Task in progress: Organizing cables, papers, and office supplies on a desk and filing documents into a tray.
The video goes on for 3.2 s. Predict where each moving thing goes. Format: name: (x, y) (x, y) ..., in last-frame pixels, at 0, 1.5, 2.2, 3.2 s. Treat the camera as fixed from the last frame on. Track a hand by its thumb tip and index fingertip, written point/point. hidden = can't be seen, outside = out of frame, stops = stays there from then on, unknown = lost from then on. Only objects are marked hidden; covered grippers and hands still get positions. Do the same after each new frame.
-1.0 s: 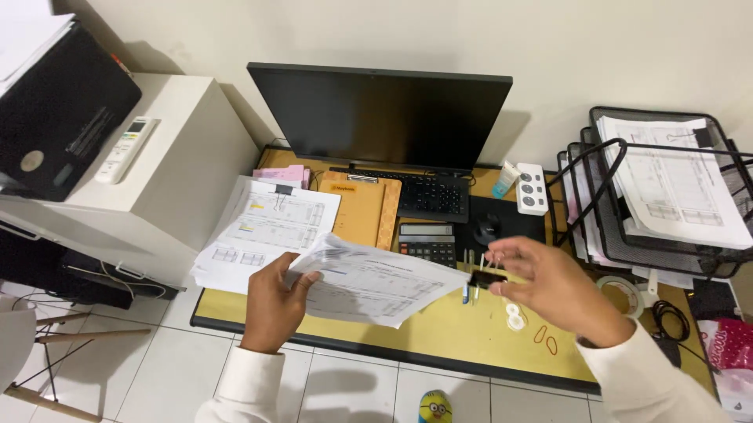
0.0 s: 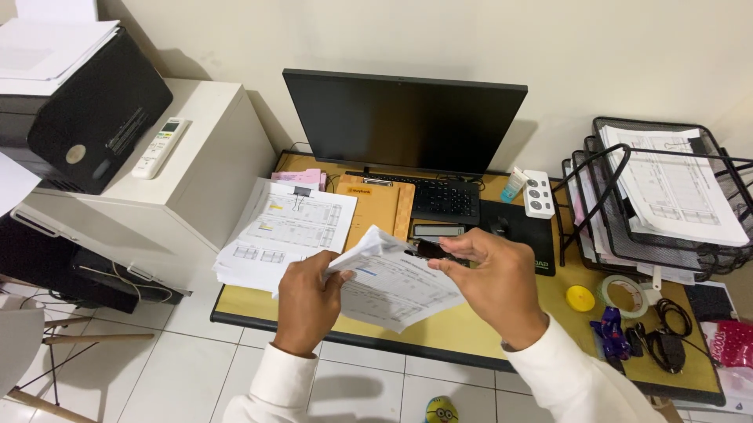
stack of printed papers: (391, 282) (411, 314) (401, 303) (458, 326)
black binder clip: (432, 249) (429, 271) (439, 275) (513, 307)
left hand: (350, 271)/(341, 265) (366, 289)/(358, 277) (372, 286)/(365, 277) (437, 307)/(431, 293)
right hand: (437, 259)/(448, 243) (433, 290)/(447, 264) (423, 286)/(456, 285) (470, 318)/(491, 274)

